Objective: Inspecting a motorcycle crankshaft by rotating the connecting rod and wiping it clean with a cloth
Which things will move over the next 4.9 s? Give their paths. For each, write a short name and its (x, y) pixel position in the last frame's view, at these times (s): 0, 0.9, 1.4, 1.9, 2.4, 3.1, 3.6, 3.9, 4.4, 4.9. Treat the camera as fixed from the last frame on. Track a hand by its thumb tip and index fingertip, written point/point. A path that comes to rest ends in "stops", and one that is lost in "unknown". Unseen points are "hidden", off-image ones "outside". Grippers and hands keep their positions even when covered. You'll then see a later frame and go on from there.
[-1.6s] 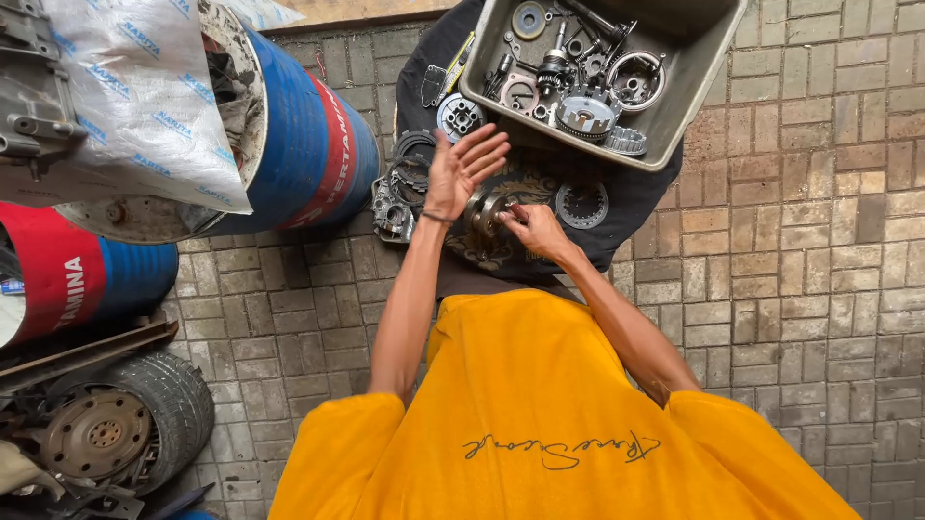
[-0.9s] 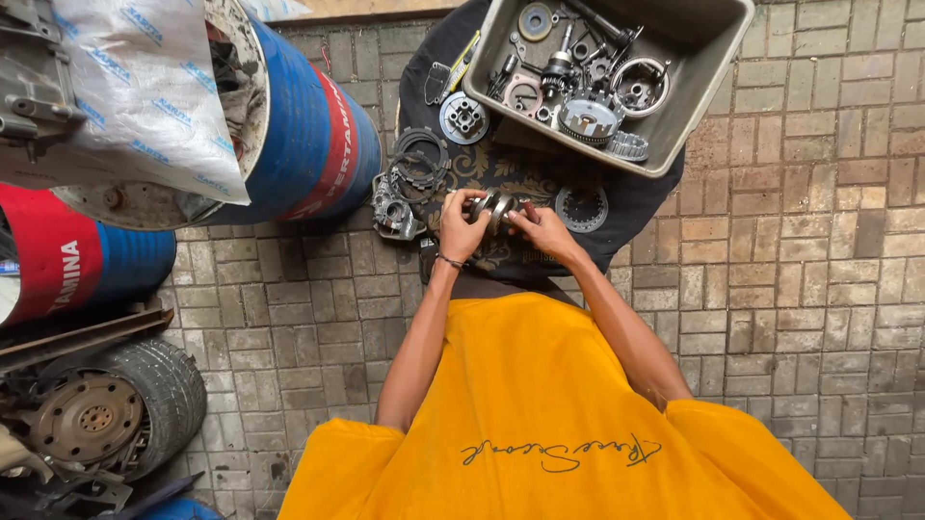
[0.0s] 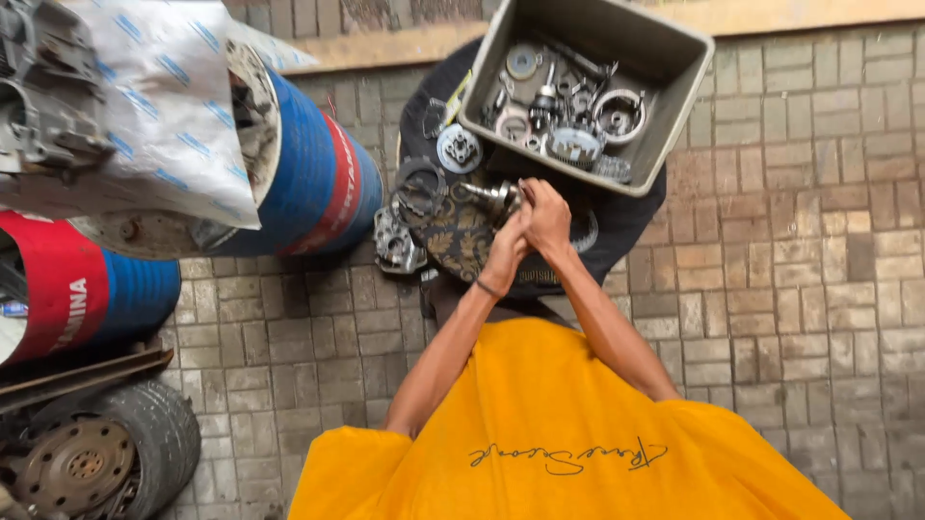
steel motorcycle crankshaft with connecting rod: (509, 198) (507, 169) (491, 199) (478, 225) (480, 219) (477, 225) (477, 225) (476, 226) (477, 229) (466, 238)
reddish rolled abrasive cloth: hidden (554, 177) (545, 199) (523, 207) (505, 235) (491, 219) stops
left hand: (533, 214)/(534, 200) (502, 195)/(491, 194) (479, 232)/(471, 232) (465, 269)/(462, 259) (475, 242)/(477, 253) (474, 236)/(470, 254) (474, 237)/(472, 253) (473, 239)/(471, 254) (472, 245)/(468, 259) (471, 259)/(458, 272)
right hand: (521, 198)/(518, 189) (543, 180)/(551, 185) (532, 202)/(535, 204) (516, 212)/(516, 211) (502, 243)/(499, 233) (501, 213)/(488, 208) (504, 217)/(485, 214) (500, 221)/(480, 222) (505, 217)/(485, 214) (503, 222)/(485, 222)

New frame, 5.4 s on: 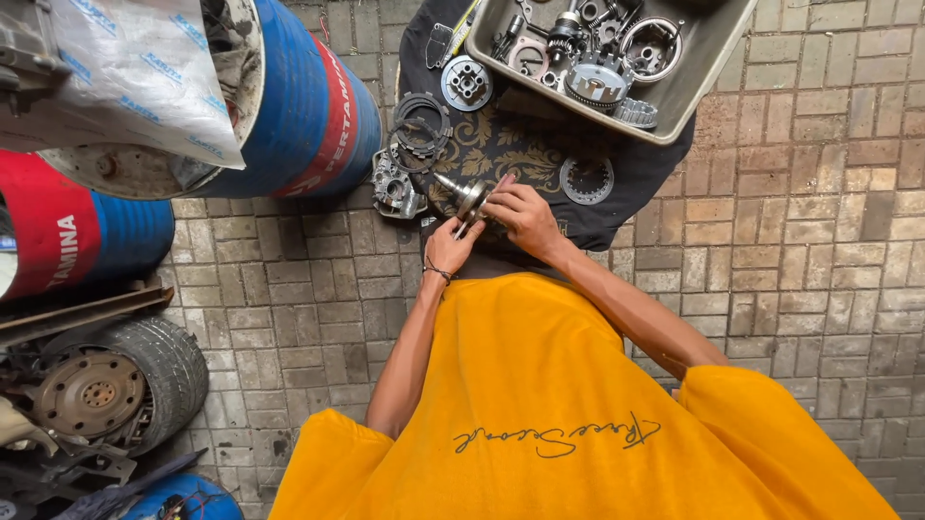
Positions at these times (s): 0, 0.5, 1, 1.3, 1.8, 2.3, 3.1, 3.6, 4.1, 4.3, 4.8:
steel motorcycle crankshaft with connecting rod: (476, 201) (475, 201) (476, 207) (477, 207) (476, 206) (475, 207) (509, 196) (523, 201) (518, 203) stops
reddish rolled abrasive cloth: (502, 185) (500, 188) (502, 194) (506, 194) (501, 191) hidden hidden (571, 198) stops
left hand: (485, 223)/(470, 236) (486, 224)/(472, 237) (489, 228)/(473, 242) (488, 228)/(474, 242) (489, 230)/(473, 242) (488, 229)/(472, 241) (512, 211)/(482, 208) (519, 218)/(494, 205) (513, 220)/(490, 210) (511, 218)/(488, 212) (506, 219)/(483, 215)
right hand: (498, 202)/(482, 208) (500, 203)/(483, 209) (507, 201)/(488, 208) (506, 202)/(488, 208) (499, 206)/(485, 215) (505, 197)/(491, 204) (532, 190)/(531, 184) (562, 194)/(563, 185) (546, 205)/(549, 195) (555, 208)/(546, 196) (557, 206)/(544, 191)

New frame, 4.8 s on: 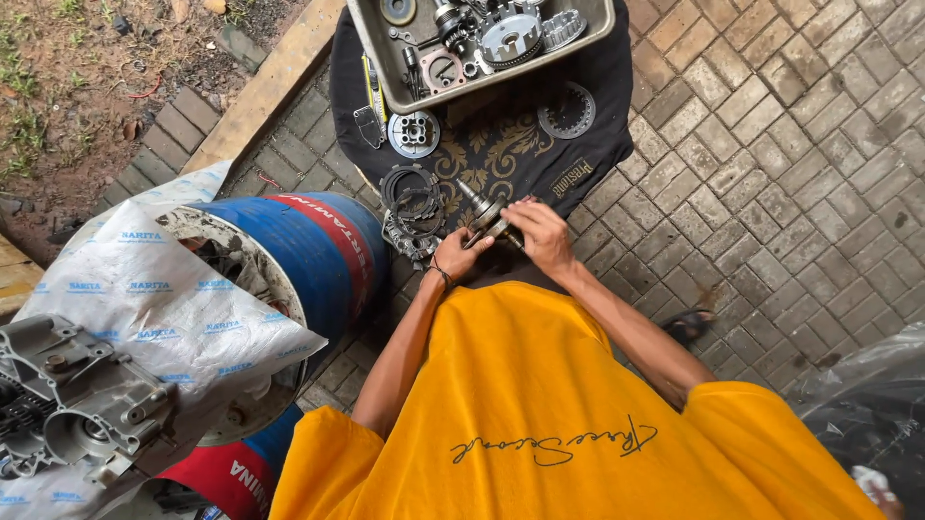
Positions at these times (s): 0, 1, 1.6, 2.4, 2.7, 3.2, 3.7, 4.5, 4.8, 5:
steel motorcycle crankshaft with connecting rod: (488, 218) (488, 172) (477, 147) (482, 170) (486, 158) (482, 166) (483, 165) (477, 171) (482, 164) (485, 165)
reddish rolled abrasive cloth: (522, 204) hidden (516, 153) (501, 140) (494, 133) (492, 146) (493, 143) (495, 158) stops
left hand: (493, 241)/(475, 248) (499, 176)/(480, 208) (463, 163)/(474, 194) (502, 184)/(488, 203) (492, 178)/(488, 195) (493, 177)/(489, 196) (490, 178)/(488, 199) stops
right hand: (518, 213)/(499, 210) (510, 189)/(518, 200) (506, 168)/(510, 160) (502, 151)/(492, 136) (500, 148)/(486, 133) (495, 156)/(485, 148) (498, 162)/(483, 171) (500, 166)/(482, 173) (501, 161)/(487, 167) (500, 165)/(483, 175)

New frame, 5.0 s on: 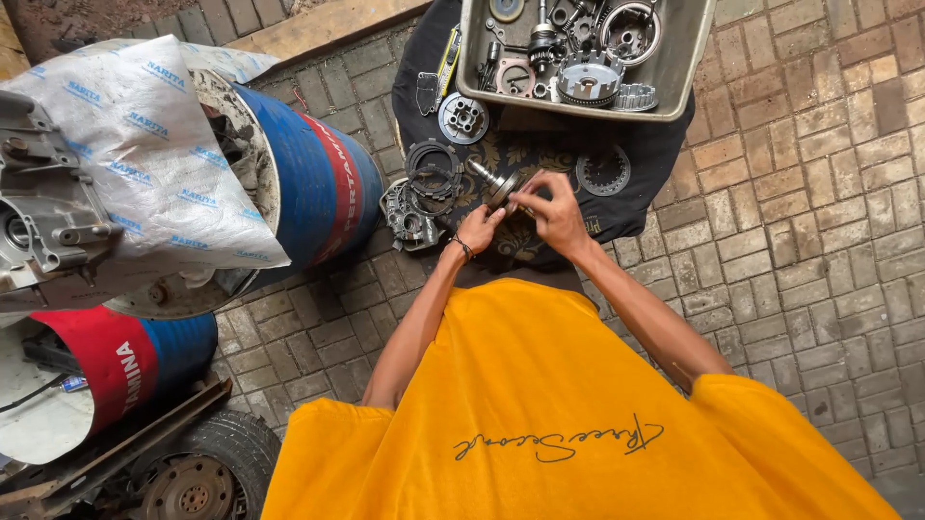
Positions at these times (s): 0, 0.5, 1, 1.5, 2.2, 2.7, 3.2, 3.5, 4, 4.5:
steel motorcycle crankshaft with connecting rod: (509, 189) (510, 183) (511, 185) (509, 190) (500, 195) (498, 196) (484, 211) (484, 209) (488, 203) (495, 199)
reddish rolled abrasive cloth: (530, 183) (528, 185) (525, 187) (522, 189) (511, 194) (509, 198) (497, 214) (497, 210) hidden hidden
left hand: (505, 208)/(496, 219) (505, 205)/(497, 216) (507, 206)/(497, 217) (502, 211)/(493, 216) (495, 190)/(473, 203) (494, 191)/(473, 202) (490, 193)/(463, 200) (482, 192)/(465, 203) (488, 191)/(474, 200) (500, 187)/(477, 197)
right hand: (527, 196)/(508, 198) (537, 182)/(518, 177) (538, 181)/(520, 180) (541, 182)/(522, 180) (527, 187)/(513, 184) (520, 192)/(511, 190) (507, 213)/(500, 206) (504, 211)/(495, 206) (510, 210)/(495, 210) (524, 203)/(507, 204)

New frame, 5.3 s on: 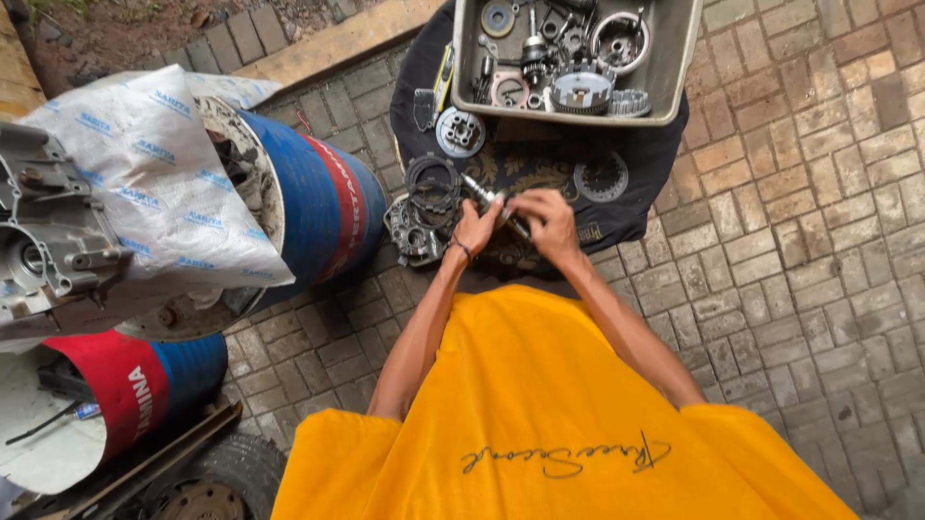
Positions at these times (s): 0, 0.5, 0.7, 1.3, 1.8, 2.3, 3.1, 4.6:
steel motorcycle crankshaft with connecting rod: (499, 207) (496, 209) (498, 209) (493, 207) (493, 209) (494, 208) (510, 199) (510, 183)
reddish rolled abrasive cloth: hidden hidden hidden hidden (505, 215) (516, 204) (533, 187) (546, 182)
left hand: (500, 198)/(478, 206) (496, 199)/(478, 207) (494, 203)/(480, 208) (489, 199)/(478, 204) (490, 198)/(477, 205) (491, 196)/(477, 204) (501, 194)/(489, 200) (563, 250)/(516, 175)
right hand: (523, 208)/(511, 206) (523, 202)/(511, 199) (526, 198)/(514, 194) (514, 208)/(501, 208) (519, 210)/(505, 210) (520, 206)/(504, 210) (540, 191)/(533, 183) (565, 186)/(518, 177)

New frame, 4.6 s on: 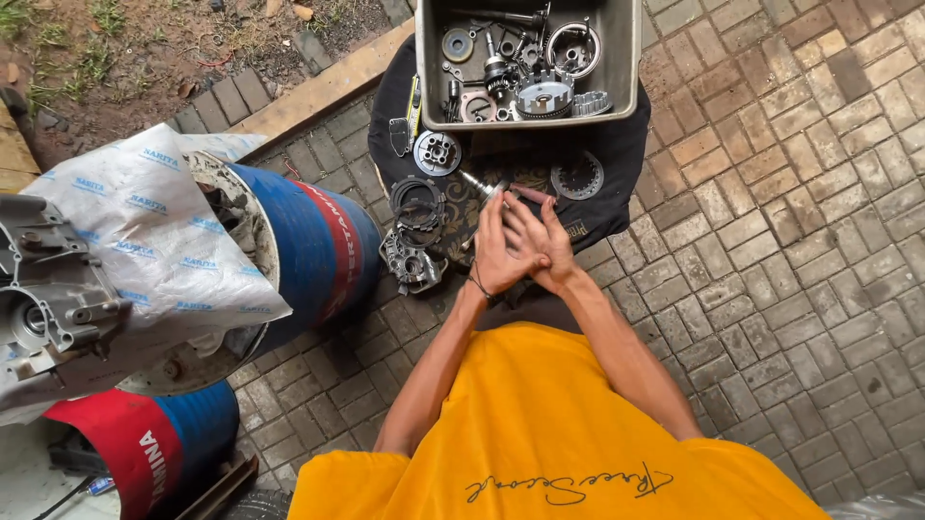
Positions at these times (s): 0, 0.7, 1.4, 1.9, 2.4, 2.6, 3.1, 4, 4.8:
reddish rolled abrasive cloth: (530, 194) (526, 193) (523, 193) (523, 193) (528, 193) (534, 194) (539, 177) (541, 191) (541, 191)
left hand: (555, 258)/(501, 189) (497, 226)/(472, 207) (483, 236)/(477, 233) (481, 238)/(474, 234) (483, 239)/(477, 235) (484, 236)/(478, 234) (484, 233)/(478, 232) stops
right hand: (548, 196)/(503, 191) (493, 192)/(519, 180) (515, 195)/(522, 197) (498, 207)/(514, 193) (528, 198)/(530, 198) (542, 179)/(558, 195) (541, 190)/(541, 175) (445, 207)/(484, 162) (499, 155)/(514, 165)

